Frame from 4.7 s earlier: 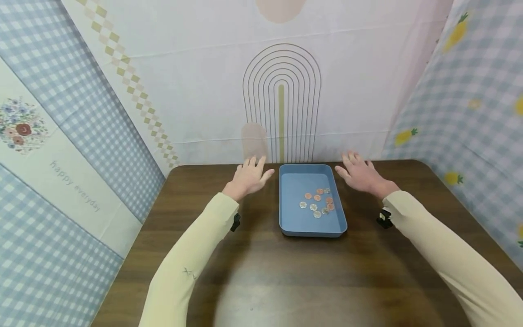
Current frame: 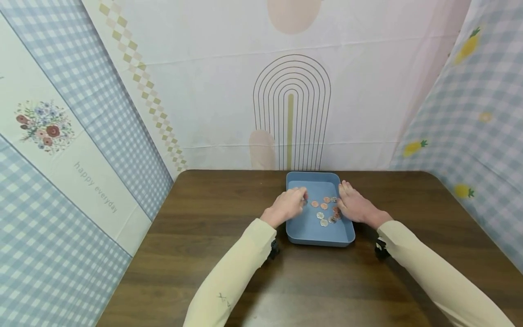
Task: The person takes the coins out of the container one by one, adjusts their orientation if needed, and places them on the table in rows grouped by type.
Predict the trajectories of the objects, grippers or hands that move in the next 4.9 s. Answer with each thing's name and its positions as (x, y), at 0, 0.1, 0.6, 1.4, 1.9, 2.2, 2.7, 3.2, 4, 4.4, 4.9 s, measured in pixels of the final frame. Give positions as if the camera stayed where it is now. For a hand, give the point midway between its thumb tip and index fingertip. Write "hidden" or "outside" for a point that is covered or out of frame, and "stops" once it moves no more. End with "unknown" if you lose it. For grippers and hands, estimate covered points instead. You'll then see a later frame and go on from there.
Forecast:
silver coin: (305, 202) (302, 199) (282, 198) (253, 196) (246, 199) hidden hidden hidden (244, 200) stops
left hand: (307, 201) (305, 198) (288, 190) (255, 194) (247, 196) (248, 197) (251, 192) (268, 184) (292, 185) (304, 184) (316, 191)

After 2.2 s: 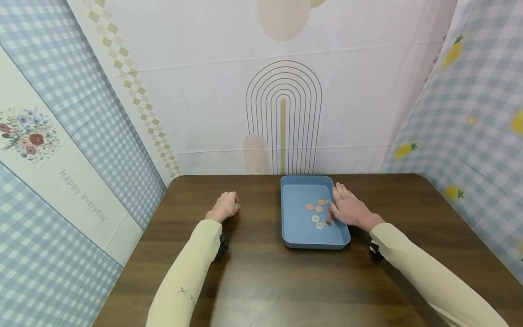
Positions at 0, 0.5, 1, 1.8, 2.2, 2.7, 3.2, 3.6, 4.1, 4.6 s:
left hand: (241, 204) (244, 199) (261, 191) (284, 192) (296, 192) (309, 198) (310, 206) (311, 207) stops

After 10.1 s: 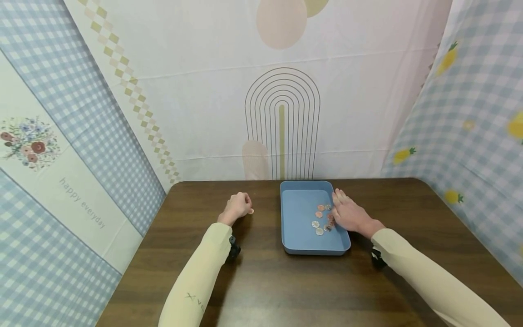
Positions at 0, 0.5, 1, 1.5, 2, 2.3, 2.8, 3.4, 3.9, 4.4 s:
left hand: (252, 207) (261, 196) (273, 193) (290, 195) (304, 204) (310, 212) (317, 222) (318, 218) stops

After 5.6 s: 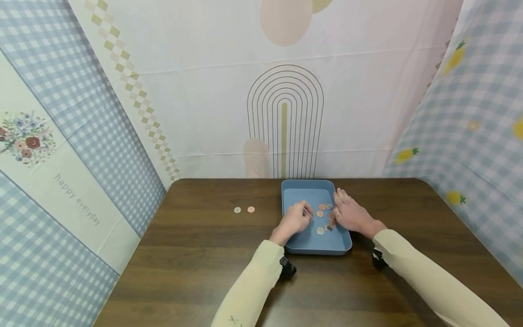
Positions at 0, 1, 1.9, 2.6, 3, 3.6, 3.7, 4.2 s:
silver coin: (311, 219) (293, 210) (263, 200) (240, 207) (238, 214) (236, 218) stops
left hand: (312, 215) (297, 206) (265, 197) (243, 203) (241, 210) (239, 215) stops

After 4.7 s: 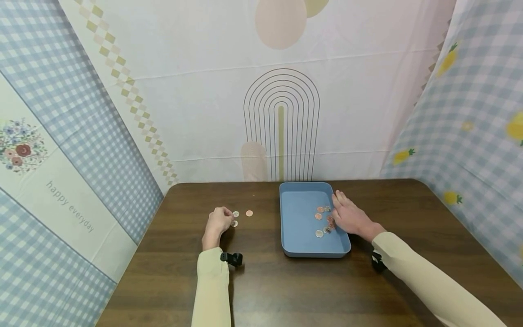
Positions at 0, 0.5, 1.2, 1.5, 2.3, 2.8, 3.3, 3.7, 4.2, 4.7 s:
left hand: (234, 218) (240, 210) (259, 205) (274, 203) (304, 213) (315, 222) (322, 232) stops

